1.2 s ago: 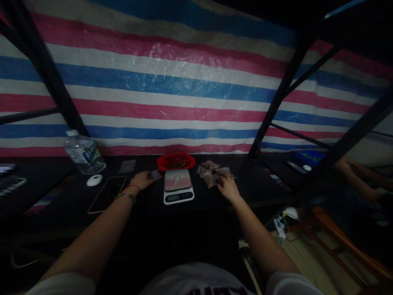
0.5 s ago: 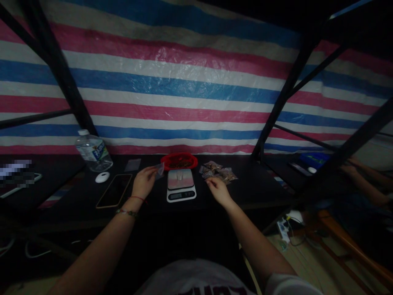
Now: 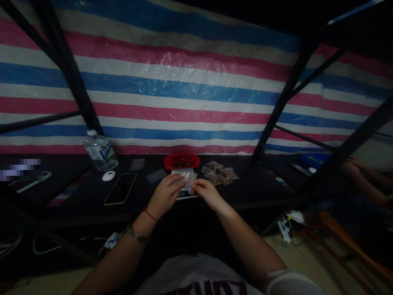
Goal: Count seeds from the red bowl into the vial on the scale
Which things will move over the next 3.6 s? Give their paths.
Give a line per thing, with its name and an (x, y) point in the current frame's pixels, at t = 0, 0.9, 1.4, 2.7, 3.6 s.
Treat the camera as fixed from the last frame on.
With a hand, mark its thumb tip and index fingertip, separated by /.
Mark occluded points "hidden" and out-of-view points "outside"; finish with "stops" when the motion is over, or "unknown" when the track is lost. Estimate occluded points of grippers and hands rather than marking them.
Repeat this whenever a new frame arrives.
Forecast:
small clear zip bag: (185, 180) (186, 192) (189, 189) hidden hidden
left hand: (181, 188)/(187, 184) (192, 203)/(190, 202) (191, 191)/(189, 198) (181, 156)/(184, 147) (168, 161)/(166, 161)
right hand: (191, 186)/(191, 191) (186, 196)/(192, 200) (189, 190)/(191, 197) (181, 153)/(180, 152) (189, 161)/(189, 159)

